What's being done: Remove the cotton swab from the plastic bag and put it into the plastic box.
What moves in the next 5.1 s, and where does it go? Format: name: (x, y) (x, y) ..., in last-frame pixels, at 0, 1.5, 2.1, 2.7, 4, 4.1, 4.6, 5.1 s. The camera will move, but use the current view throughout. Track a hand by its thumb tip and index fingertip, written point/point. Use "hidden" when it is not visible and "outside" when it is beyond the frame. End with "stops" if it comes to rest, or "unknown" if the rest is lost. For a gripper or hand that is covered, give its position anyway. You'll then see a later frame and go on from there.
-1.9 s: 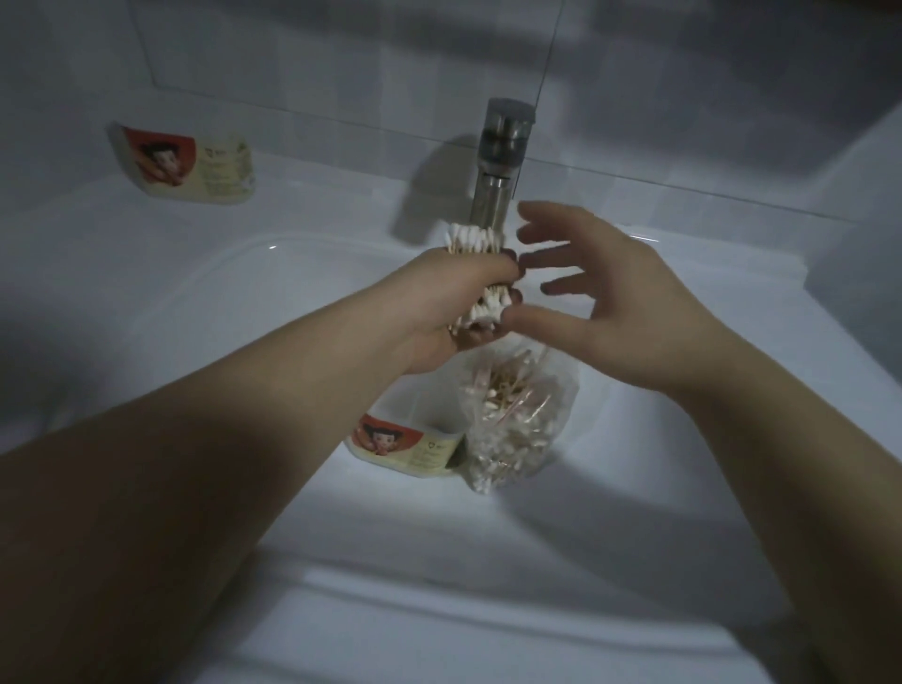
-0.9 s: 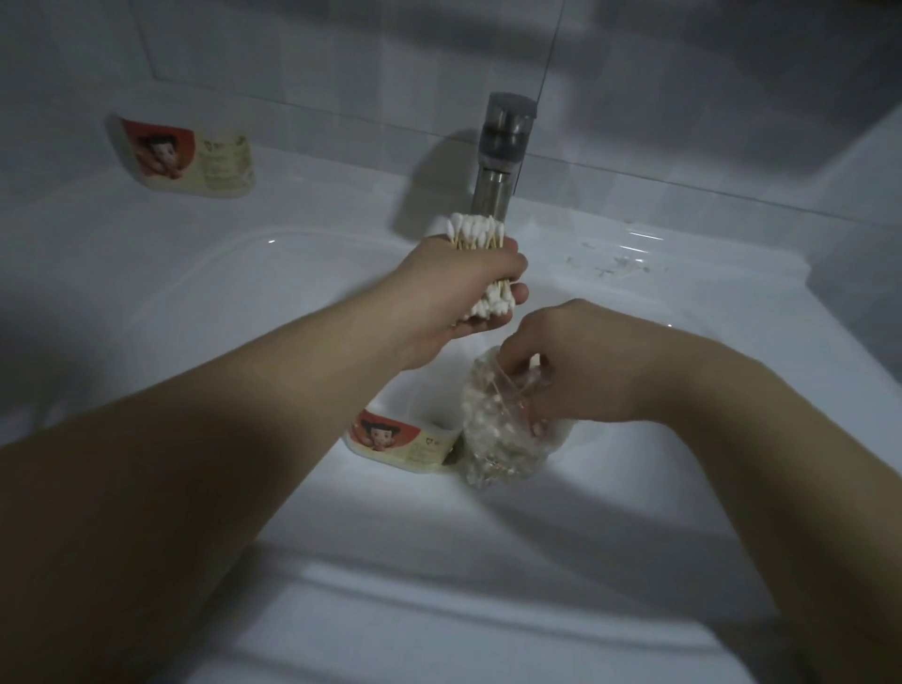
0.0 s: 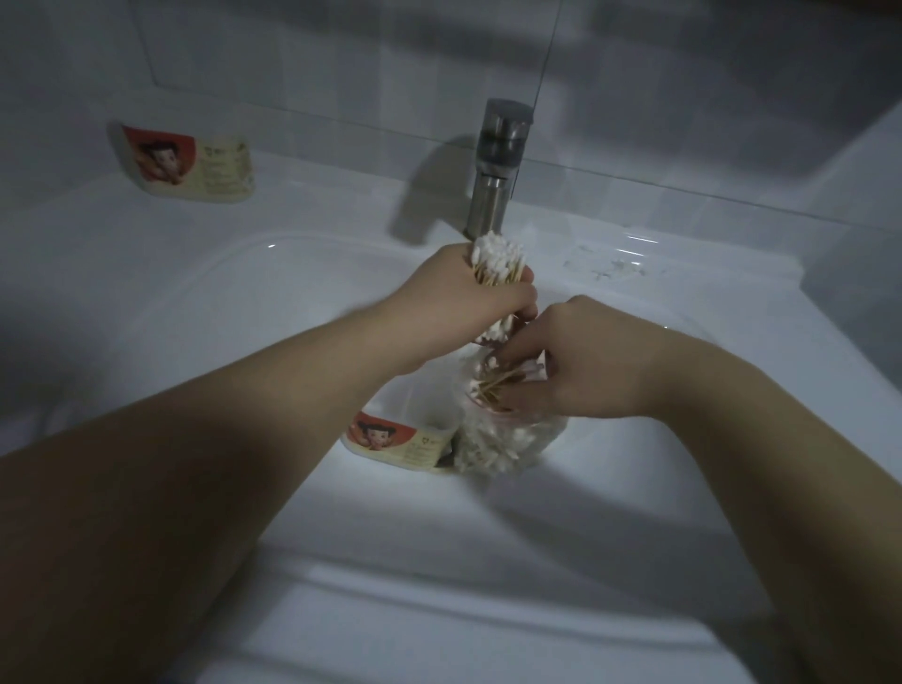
large bundle of cotton swabs: (498, 279) (484, 256) (476, 251) (482, 259) (485, 273) (479, 269) (501, 273) (506, 277)
left hand: (527, 298)/(533, 291) (507, 268)/(514, 266) (509, 244)/(513, 242) (519, 242)/(531, 247) (517, 276)/(510, 289) (505, 270)/(503, 283) (536, 272)/(539, 279) (538, 290)/(538, 289)
right hand: (494, 388)/(497, 387) (522, 315)/(517, 319) (565, 248)/(554, 258) (582, 230)/(570, 233) (583, 239)/(574, 243) (590, 234)/(582, 240) (554, 264)/(537, 267) (552, 260)/(541, 258)

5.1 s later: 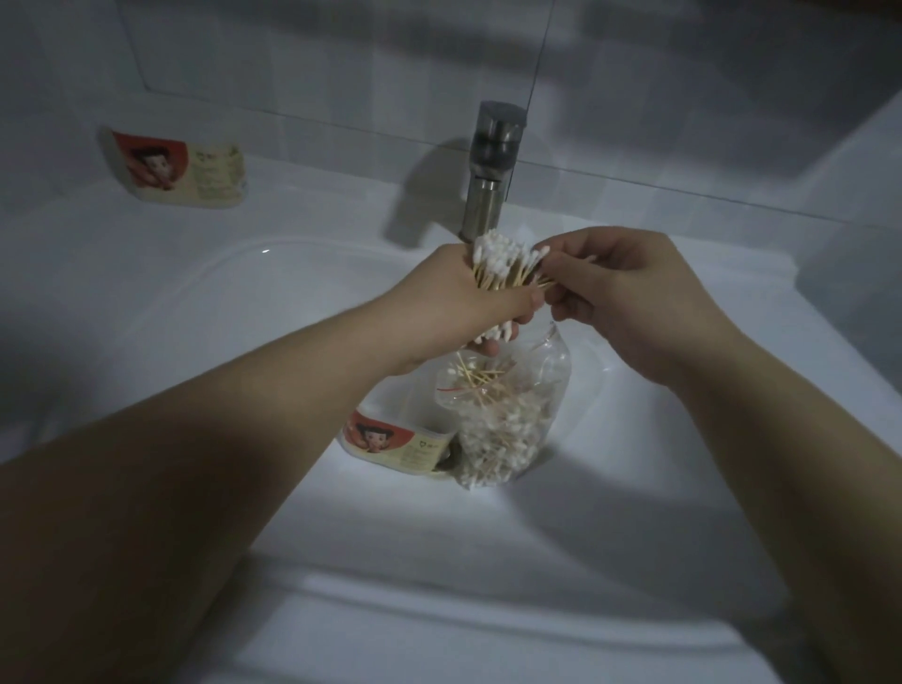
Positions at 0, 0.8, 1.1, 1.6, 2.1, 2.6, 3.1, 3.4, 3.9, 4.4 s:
large bundle of cotton swabs: (502, 279) (490, 269) (468, 248) (476, 256) (473, 254) (476, 250) (497, 274) (501, 279) (480, 251) (488, 271)
left hand: (534, 292)/(533, 291) (529, 266)/(532, 273) (500, 239)/(501, 247) (511, 249)/(511, 252) (505, 246)/(508, 251) (513, 237)/(508, 236) (532, 271)/(538, 268) (533, 285)/(535, 288) (525, 248)/(516, 248) (533, 269)/(522, 262)
right hand: (547, 261)/(536, 259) (546, 248)/(511, 223) (486, 348)/(496, 359) (486, 380)/(496, 387) (494, 362)/(510, 377) (534, 252)/(538, 273) (552, 238)/(546, 257) (571, 219)/(560, 230) (531, 261)/(521, 277) (518, 290)/(498, 289)

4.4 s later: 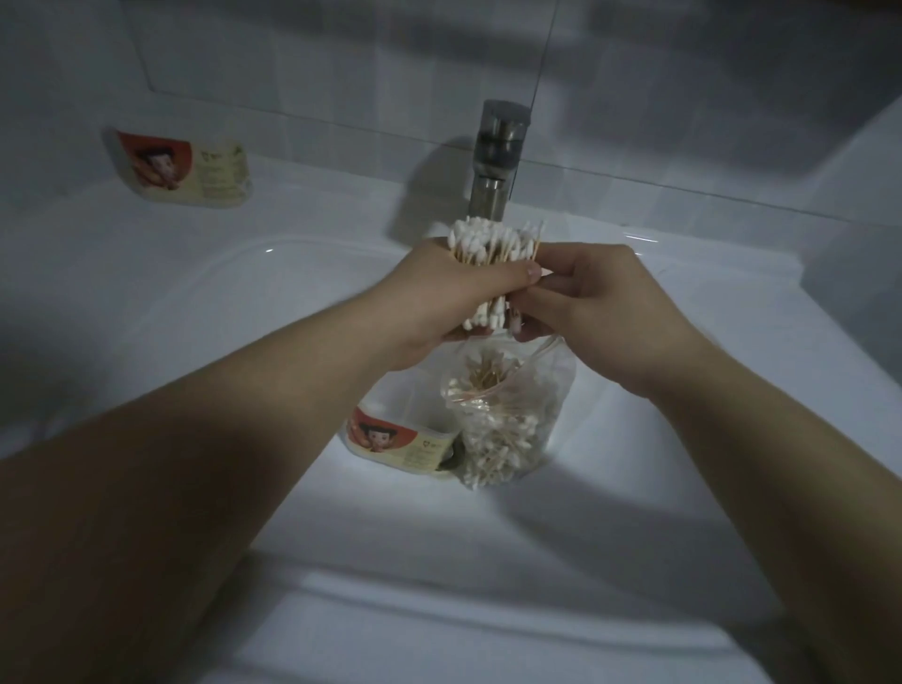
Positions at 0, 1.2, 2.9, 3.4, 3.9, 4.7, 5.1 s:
large bundle of cotton swabs: (492, 271) (487, 269) (494, 264) (524, 303) (532, 295) (492, 286) (485, 276)
right hand: (523, 290)/(502, 289) (492, 348)/(515, 190) (496, 285)/(513, 205) (524, 256)/(520, 287) (534, 235)/(542, 284) (513, 224)/(513, 274) (503, 190)/(507, 252)

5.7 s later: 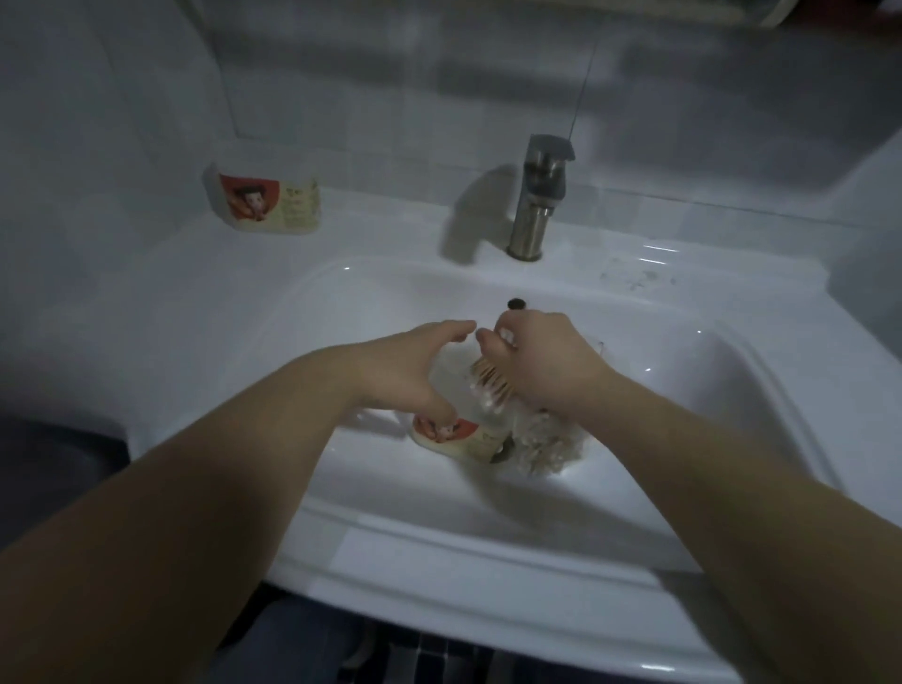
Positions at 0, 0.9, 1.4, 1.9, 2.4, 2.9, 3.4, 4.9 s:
large bundle of cotton swabs: (493, 378) (483, 409) (480, 414) (484, 409) (482, 409) (483, 412) (478, 416) (498, 410)
left hand: (456, 420)/(476, 321) (448, 426)/(458, 358) (448, 426)/(457, 363) (451, 432)/(455, 361) (450, 428)/(456, 356) (451, 429)/(453, 362) (451, 434)/(452, 364) (521, 361)/(522, 361)
right hand: (480, 325)/(497, 352) (470, 355)/(482, 360) (450, 359)/(480, 370) (467, 350)/(493, 363) (480, 340)/(500, 364) (467, 363)/(488, 374) (466, 361)/(485, 374) (553, 386)/(548, 392)

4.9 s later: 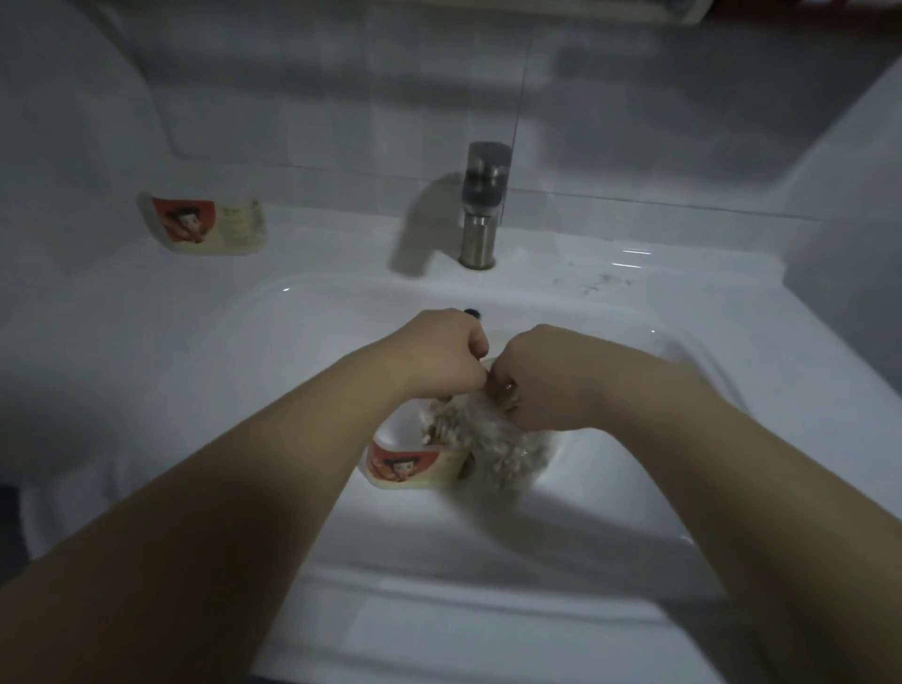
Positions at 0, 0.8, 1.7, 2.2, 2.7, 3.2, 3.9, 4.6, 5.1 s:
small bunch of cotton swabs: hidden hidden (517, 335) (515, 322) (501, 324) (511, 316) (528, 315) (518, 317) (541, 294)
clear plastic bag of swabs: (505, 437) (513, 418) stops
left hand: (468, 375)/(469, 375) (474, 348)/(491, 345) (511, 346)/(501, 347) (495, 329)/(495, 296) (496, 282)/(525, 310) (467, 278)/(512, 300) (451, 283)/(491, 300) (494, 305)/(515, 342) (478, 287)/(494, 331)
right hand: (499, 400)/(497, 406) (513, 366)/(528, 378) (518, 332)/(537, 346) (507, 330)/(517, 333) (490, 321)/(493, 328) (510, 306)/(514, 312) (524, 297)/(528, 305) (509, 306)/(514, 317) (527, 285)/(525, 291)

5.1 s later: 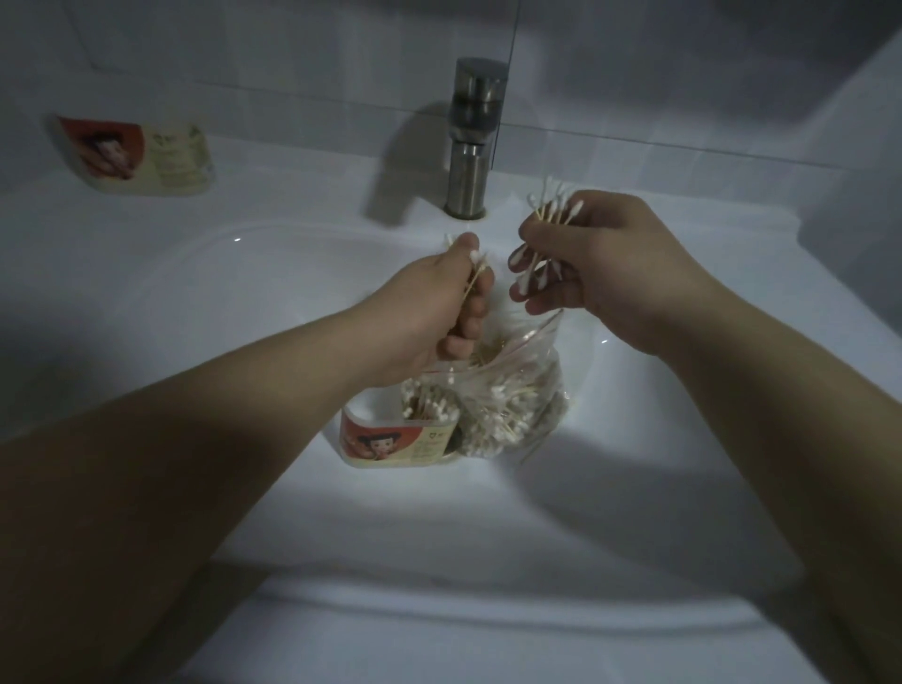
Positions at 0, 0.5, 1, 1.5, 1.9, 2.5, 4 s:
small bunch of cotton swabs: (543, 243) (517, 269) (502, 283) (507, 293) (508, 265) (497, 260) (482, 284)
left hand: (467, 235)/(486, 286) (405, 183)/(451, 238) (431, 207)/(448, 224) (409, 220)/(435, 209) (472, 217)/(487, 250) (461, 233)/(497, 254) (500, 257)/(519, 297)
right hand: (527, 231)/(524, 239) (498, 263)/(505, 275) (481, 293)/(483, 303) (480, 299)/(493, 312) (492, 265)/(499, 286) (501, 237)/(491, 253) (509, 252)/(507, 256)

